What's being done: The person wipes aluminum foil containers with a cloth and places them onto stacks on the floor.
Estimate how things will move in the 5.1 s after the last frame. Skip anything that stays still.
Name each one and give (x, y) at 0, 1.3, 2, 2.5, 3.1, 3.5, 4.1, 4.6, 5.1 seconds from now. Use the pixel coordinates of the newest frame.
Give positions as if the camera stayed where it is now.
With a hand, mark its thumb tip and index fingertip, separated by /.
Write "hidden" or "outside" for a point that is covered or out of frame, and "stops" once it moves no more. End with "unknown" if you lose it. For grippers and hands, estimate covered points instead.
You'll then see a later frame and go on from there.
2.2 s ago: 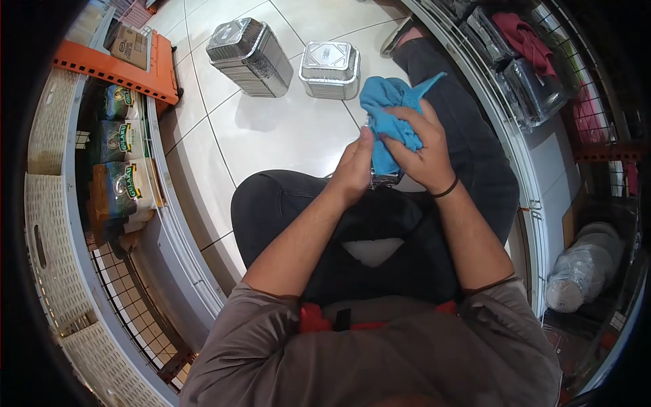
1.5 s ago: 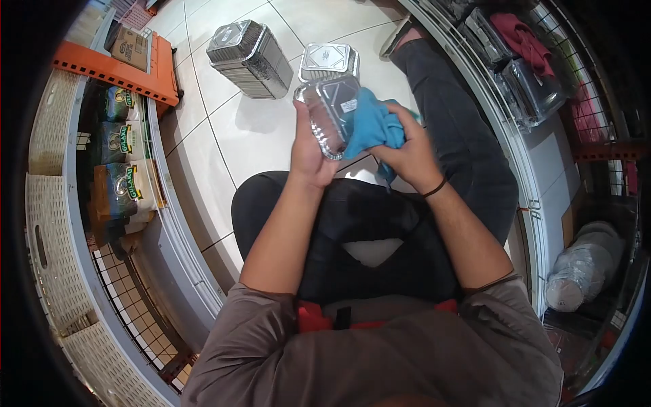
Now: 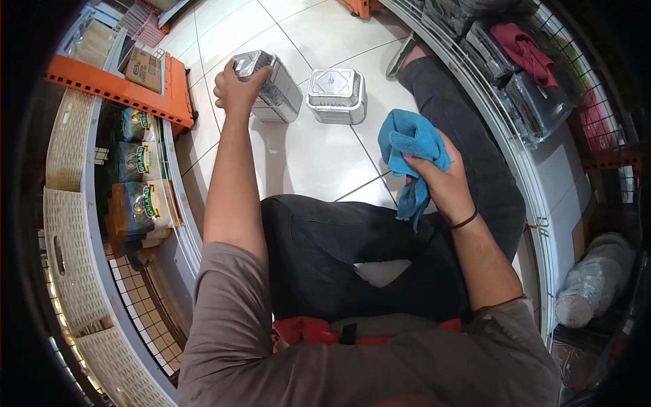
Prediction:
blue cloth: (411, 148) (386, 139) (386, 144) (386, 146) (386, 141) (390, 145) (388, 153) (384, 183) (399, 162)
aluminum foil container: (250, 66) (236, 65) stops
aluminum foil container: (334, 85) (334, 85) (334, 85) (334, 85) (334, 85) (334, 85) (334, 85) (330, 86) (317, 83)
right hand: (407, 157)/(412, 132) (382, 152)/(382, 126) (384, 155)/(383, 131) (383, 159)/(382, 135) (383, 155)/(384, 128) (386, 155)/(387, 129) (388, 169)/(387, 138) (386, 205)/(378, 167) (399, 178)/(398, 148)

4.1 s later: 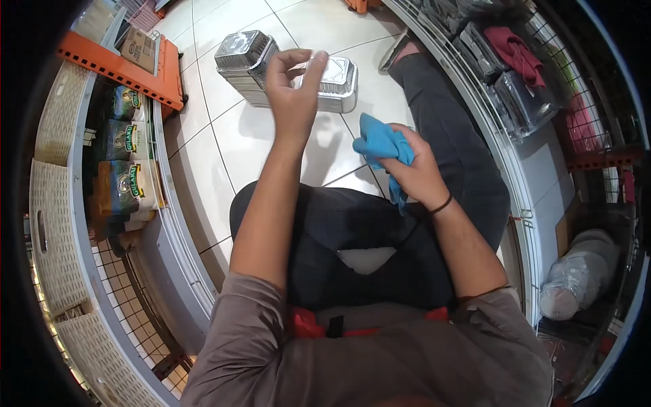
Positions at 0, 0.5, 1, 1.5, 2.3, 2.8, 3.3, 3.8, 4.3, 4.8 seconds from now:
blue cloth: (382, 147) (380, 175) (393, 155) (421, 145) (408, 146) (386, 141) (373, 143) (375, 131) (377, 135) (380, 140)
aluminum foil container: (332, 72) (327, 80) (316, 75) (369, 120) (349, 116) (363, 156) (355, 149) (347, 132) (356, 137) (357, 149)
left hand: (324, 60)/(303, 53) (352, 94)/(300, 74) (337, 90)/(284, 73) (380, 157)/(328, 104) (306, 118)/(337, 106) (360, 134)/(381, 137) (340, 134)/(377, 133) (332, 128)/(369, 131) (341, 133)/(370, 137) (342, 132)/(367, 134)
right hand: (382, 161)/(382, 132) (382, 196)/(375, 159) (393, 171)/(392, 141) (407, 141)/(408, 123) (389, 158)/(397, 129) (371, 192)/(376, 120) (369, 162)/(374, 113) (368, 167)/(366, 127) (368, 168)/(359, 129) (374, 148)/(381, 111)

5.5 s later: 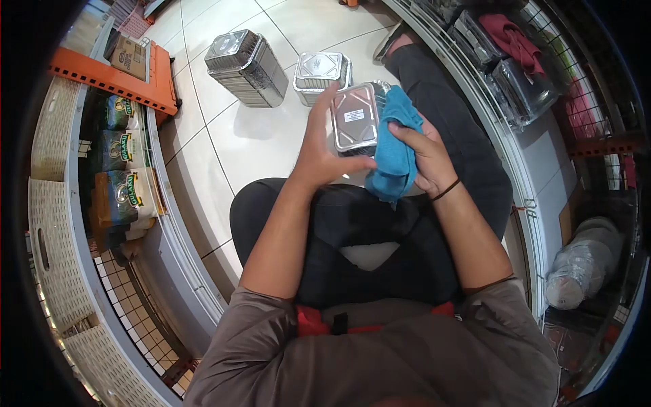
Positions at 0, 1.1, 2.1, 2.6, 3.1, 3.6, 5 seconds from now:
blue cloth: (396, 148) (387, 143) (386, 141) (391, 166) (402, 161) (447, 126) (385, 133)
aluminum foil container: (357, 118) (240, 50) (230, 51) stops
aluminum foil container: (321, 67) (321, 67) (312, 47) (359, 111) (331, 113) (344, 136) (367, 133)
left hand: (363, 142)/(331, 91) (278, 55)/(229, 40) (324, 60)/(273, 39) (354, 144)/(313, 103) (296, 124)/(311, 114) (329, 133)/(339, 120) (359, 147)/(378, 149)
right hand: (394, 132)/(391, 109) (385, 157)/(383, 120) (385, 148)/(384, 116) (393, 148)/(386, 128) (401, 147)/(392, 139) (487, 116)/(446, 101) (378, 157)/(379, 111)

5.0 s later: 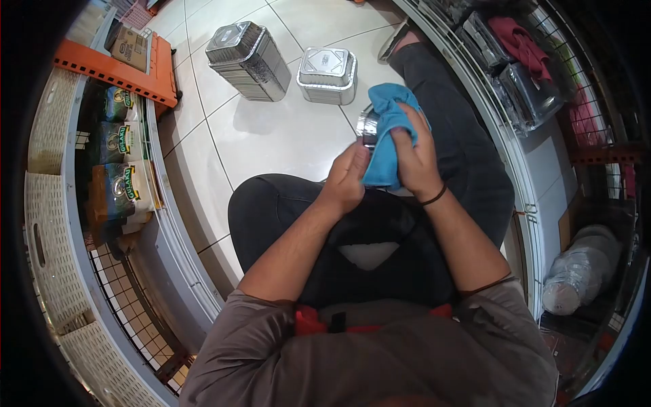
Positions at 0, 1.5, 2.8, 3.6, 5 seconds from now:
blue cloth: (389, 130) (381, 133) (390, 157) (389, 150) (393, 135)
aluminum foil container: (370, 130) (360, 131) (346, 124) (232, 51) (234, 41)
aluminum foil container: (325, 64) (325, 64) (325, 64) (325, 64) (343, 74)
left hand: (362, 144)/(380, 147) (354, 131)/(373, 131) (357, 177)/(321, 91) (253, 48)/(214, 53) (347, 104)/(295, 61)
right hand: (381, 154)/(383, 108) (374, 142)/(383, 102) (390, 149)/(384, 113) (395, 155)/(390, 118) (393, 136)/(392, 105)

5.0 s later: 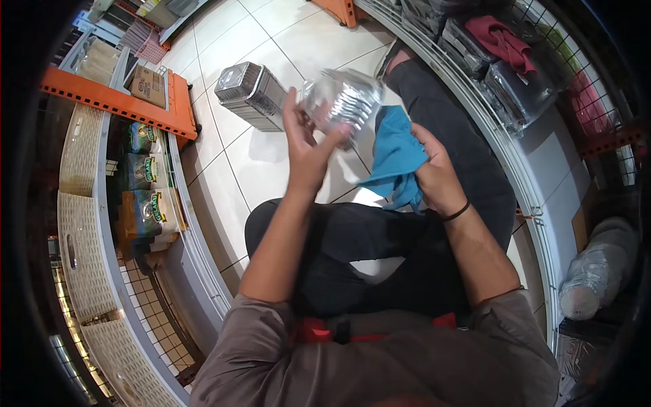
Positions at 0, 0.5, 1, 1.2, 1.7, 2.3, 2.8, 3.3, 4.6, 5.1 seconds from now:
blue cloth: (396, 155) (397, 180) (389, 156) (372, 158) (382, 147) (376, 155) (383, 150) (380, 160) (390, 155) (373, 186)
aluminum foil container: (341, 103) (350, 136) (359, 167) (349, 153) (378, 191) (361, 169) (376, 190) (356, 152) (346, 144) (217, 68)
left hand: (347, 130)/(300, 94) (322, 149)/(340, 132) (355, 153)/(371, 145) (342, 148)/(376, 141) (347, 155)/(381, 157) (339, 154)/(375, 160) (360, 161)/(387, 173) (344, 153)/(370, 150) (371, 177)/(328, 125) (229, 60)/(199, 64)
right hand: (395, 156)/(392, 126) (396, 165)/(389, 140) (391, 174)/(389, 127) (381, 192)/(374, 144) (384, 179)/(370, 143) (382, 188)/(369, 154) (385, 188)/(366, 146) (379, 179)/(380, 130) (399, 176)/(380, 148) (384, 201)/(368, 184)

